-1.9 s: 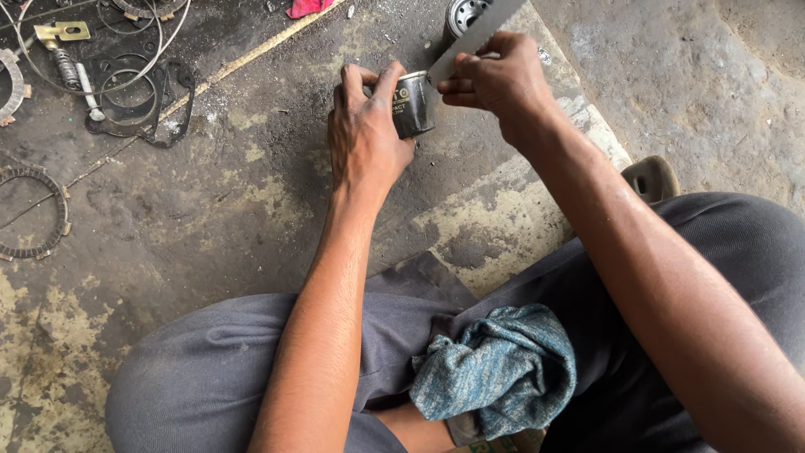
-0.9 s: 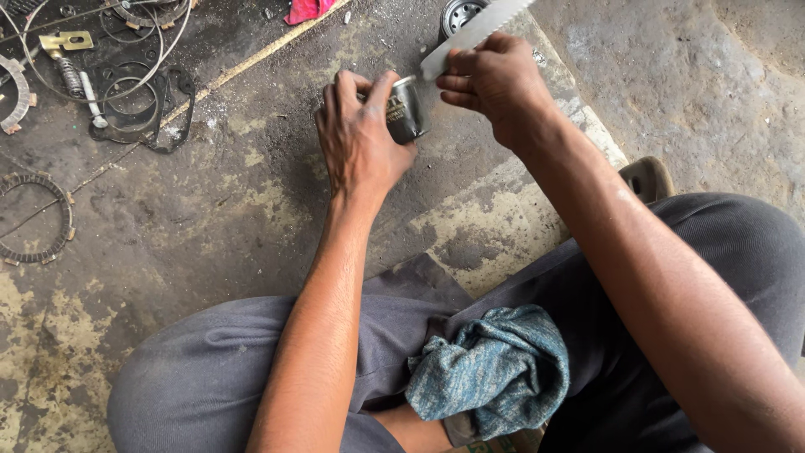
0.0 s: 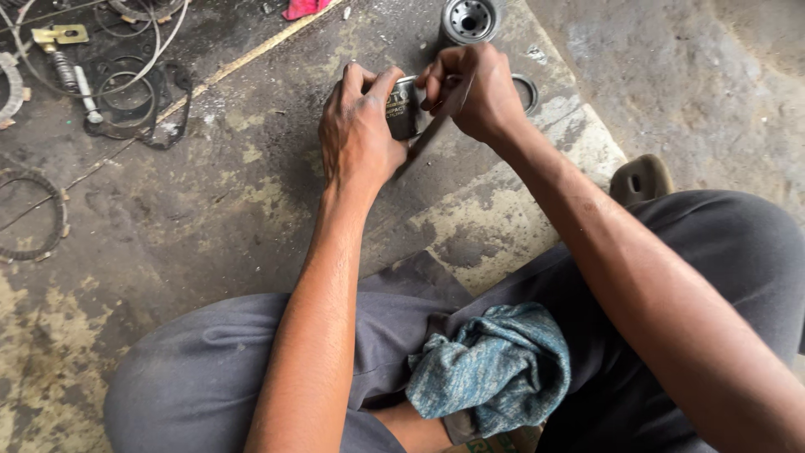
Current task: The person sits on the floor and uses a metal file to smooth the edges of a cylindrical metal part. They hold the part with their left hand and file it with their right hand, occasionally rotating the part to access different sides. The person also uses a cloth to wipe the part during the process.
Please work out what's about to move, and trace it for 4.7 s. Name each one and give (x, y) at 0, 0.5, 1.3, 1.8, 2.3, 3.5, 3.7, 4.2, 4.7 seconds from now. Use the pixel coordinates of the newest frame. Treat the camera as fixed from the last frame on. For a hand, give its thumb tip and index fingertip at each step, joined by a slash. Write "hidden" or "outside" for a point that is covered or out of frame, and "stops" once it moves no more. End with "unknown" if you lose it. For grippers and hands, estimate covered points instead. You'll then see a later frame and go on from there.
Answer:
black cylindrical oil filter with gold lettering: (399, 109) (394, 104) (395, 100) (388, 101) hidden (397, 126) stops
flat metal file blade: (438, 123) (436, 142) (456, 66) (456, 50) (456, 46) (448, 24) (427, 9) (413, 30) (400, 50)
blue-green patterned cloth: (492, 370) (492, 370) (492, 370) (492, 370) (492, 370) (283, 92) (413, 95) (387, 90) (412, 131)
left hand: (408, 140)/(394, 74) (400, 140)/(380, 66) (401, 139)/(379, 65) (381, 127)/(395, 72) (413, 141)/(407, 90) (279, 62)/(265, 70) (369, 84)/(397, 99) (403, 107)/(326, 41) (421, 111)/(384, 120)
right hand: (438, 87)/(438, 98) (453, 48)/(449, 101) (472, 36)/(470, 29) (469, 39)/(463, 36) (483, 17)/(479, 25) outside/(457, 1) (420, 29)/(419, 29) (404, 46)/(399, 29) (397, 56)/(394, 54)

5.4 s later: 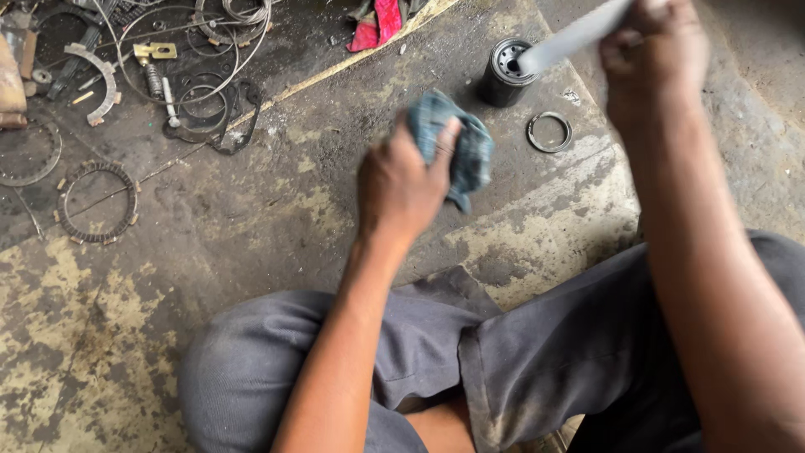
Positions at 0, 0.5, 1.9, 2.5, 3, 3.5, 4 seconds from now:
black cylindrical oil filter with gold lettering: (436, 151) (436, 151) (436, 151) (436, 151) (437, 145) (436, 141) (423, 136)
flat metal file blade: (586, 30) (455, 80) (582, 35) (537, 49) (520, 60) (502, 71) (491, 74)
blue-green patterned cloth: (450, 145) (452, 156) (514, 309) (544, 355) (535, 352) stops
left hand: (447, 125)/(431, 132) (458, 128)/(429, 124) (536, 302)/(538, 283) (536, 361)/(552, 326) (472, 192)/(441, 137) (433, 174)/(442, 116) (431, 167)/(417, 102)
right hand: outside (464, 61)/(463, 78) (611, 3)/outside (556, 6)/(545, 21) (531, 28)/(525, 37) (511, 44)/(516, 46) (499, 51)/(504, 51)

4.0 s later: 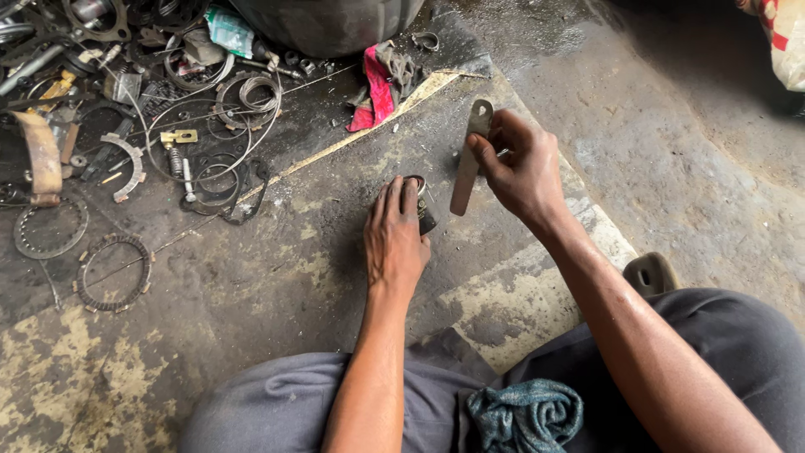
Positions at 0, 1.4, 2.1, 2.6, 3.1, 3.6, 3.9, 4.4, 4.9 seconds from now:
left hand: (423, 233)/(407, 178) (408, 230)/(427, 175) stops
right hand: (475, 139)/(481, 139) (456, 165)/(458, 157) (450, 178)/(447, 171) (450, 180)/(449, 173) (455, 174)/(450, 171) (452, 179)/(450, 174) (451, 188)/(451, 184) stops

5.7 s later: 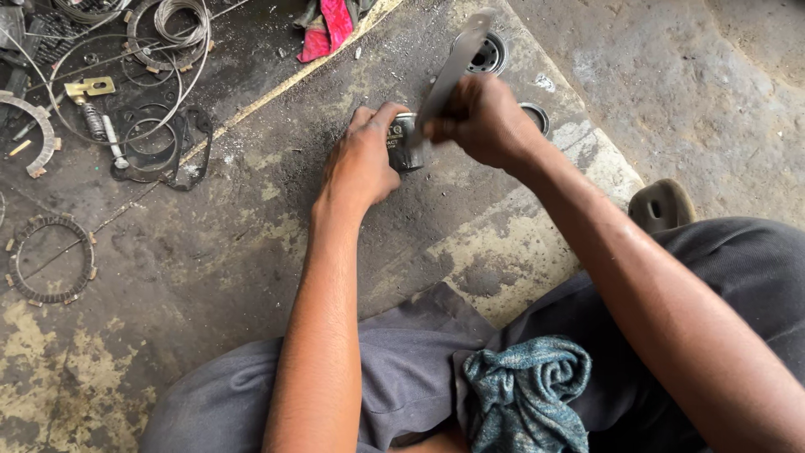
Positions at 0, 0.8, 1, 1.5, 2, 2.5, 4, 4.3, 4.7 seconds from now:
flat metal file blade: (450, 78) (451, 82) (454, 67) (444, 75) (445, 83) (450, 81) (487, 82) (479, 86) (475, 83)
left hand: (387, 179)/(403, 112) (388, 180)/(403, 112) (388, 179)/(402, 109) (389, 183)/(402, 112) (391, 182)/(391, 109) (389, 181)/(395, 111) (406, 184)/(402, 111) stops
right hand: (430, 129)/(429, 121) (437, 124)/(437, 118) (433, 120)/(433, 112) (431, 120)/(428, 114) (438, 125)/(436, 113) (435, 124)/(431, 109) (448, 110)/(452, 111) stops

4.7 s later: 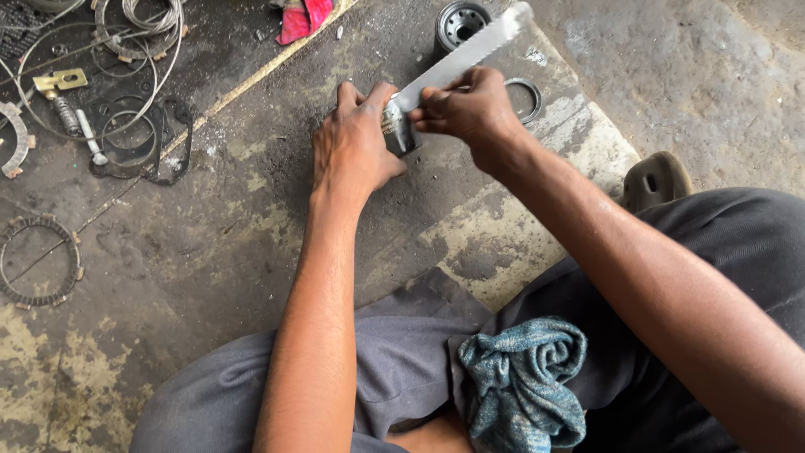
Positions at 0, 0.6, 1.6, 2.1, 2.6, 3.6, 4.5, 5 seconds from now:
flat metal file blade: (460, 59) (448, 53) (429, 48) (425, 46) (416, 46) (410, 58) (416, 72) (421, 70)
left hand: (396, 168)/(389, 94) (391, 170)/(383, 95) (383, 172)/(379, 95) (385, 161)/(383, 85) (381, 161)/(376, 83) stops
right hand: (432, 88)/(435, 89) (424, 91)/(424, 82) (410, 89)/(411, 84) (409, 79)/(415, 73) (407, 86)/(411, 79) (404, 88)/(405, 83) (412, 101)/(416, 96) (415, 100)/(415, 96)

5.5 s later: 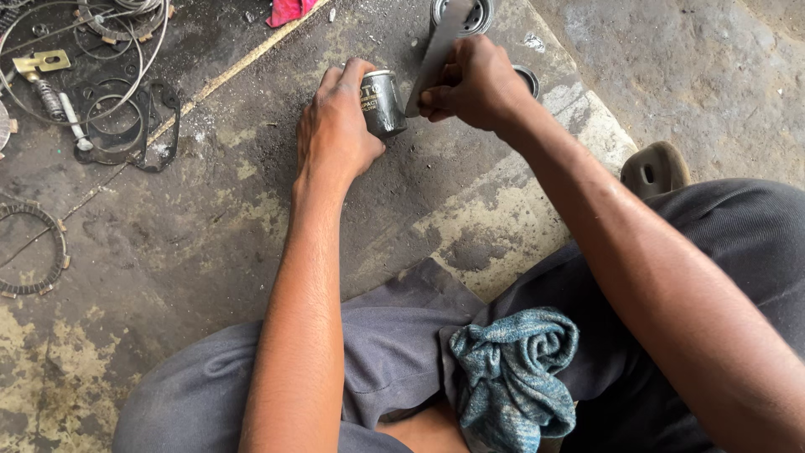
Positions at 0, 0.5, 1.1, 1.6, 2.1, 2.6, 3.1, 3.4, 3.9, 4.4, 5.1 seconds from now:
flat metal file blade: (439, 48) (434, 48) (408, 56) (429, 30) (423, 35) (421, 40) (416, 43) (418, 41) (415, 45) (406, 47) (410, 57)
left hand: (374, 149)/(364, 71) (376, 148)/(368, 71) (385, 152)/(368, 76) (384, 147)/(383, 69) (382, 149)/(380, 73) (378, 148)/(381, 75) (376, 148)/(379, 78) (377, 147)/(379, 79) (377, 148)/(375, 77) (380, 150)/(370, 76) (380, 150)/(367, 77)
right hand: (428, 83)/(426, 73) (421, 83)/(423, 75) (412, 98)/(411, 91) (415, 58)/(419, 52) (413, 63)/(417, 61) (409, 69)/(415, 68) (411, 67)/(411, 67) (411, 72)/(414, 65) (409, 80)/(415, 70) (401, 85)/(409, 78) (405, 91)/(405, 82)

